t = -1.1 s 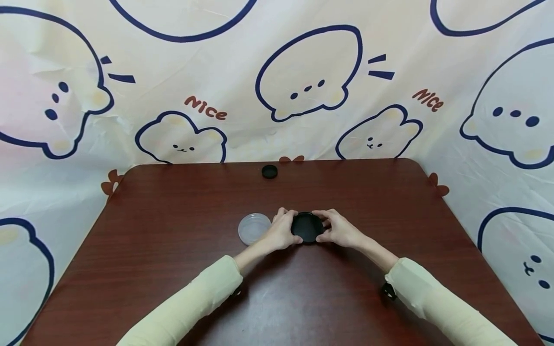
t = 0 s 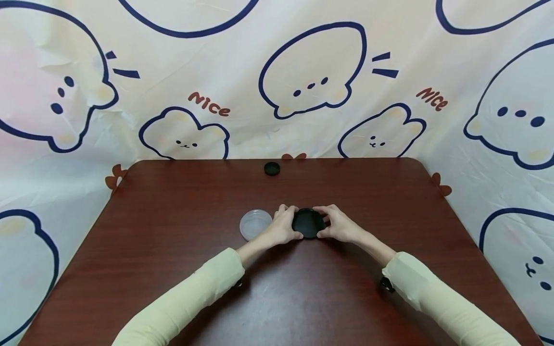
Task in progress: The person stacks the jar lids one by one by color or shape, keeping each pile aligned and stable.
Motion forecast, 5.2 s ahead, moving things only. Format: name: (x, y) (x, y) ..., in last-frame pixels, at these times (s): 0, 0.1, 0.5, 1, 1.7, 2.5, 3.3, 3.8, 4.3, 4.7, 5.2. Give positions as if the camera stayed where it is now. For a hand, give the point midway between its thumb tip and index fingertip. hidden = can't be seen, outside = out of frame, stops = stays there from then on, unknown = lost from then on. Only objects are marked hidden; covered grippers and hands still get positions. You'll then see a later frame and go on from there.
left hand: (296, 223) (296, 223) (295, 221) (291, 214) (268, 194) (259, 175) (264, 167) (266, 168) (267, 168) (268, 171) (270, 176)
right hand: (310, 221) (310, 221) (309, 220) (309, 214) (302, 197) (281, 175) (272, 167) (269, 168) (270, 168) (271, 169) (274, 174)

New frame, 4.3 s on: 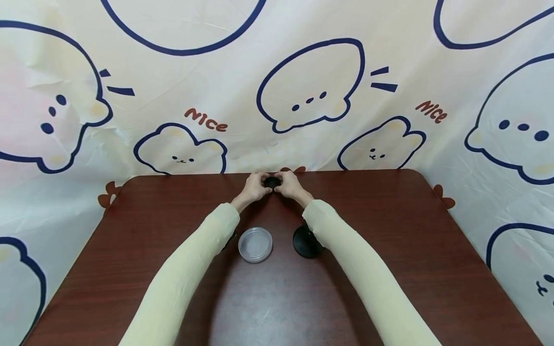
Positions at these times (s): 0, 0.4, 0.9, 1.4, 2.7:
small black jar lid: (272, 182) (273, 184) (276, 189) (283, 197) (310, 236)
left hand: (265, 181) (266, 184) (269, 189) (277, 197) (302, 235)
right hand: (268, 181) (270, 183) (273, 188) (280, 196) (308, 235)

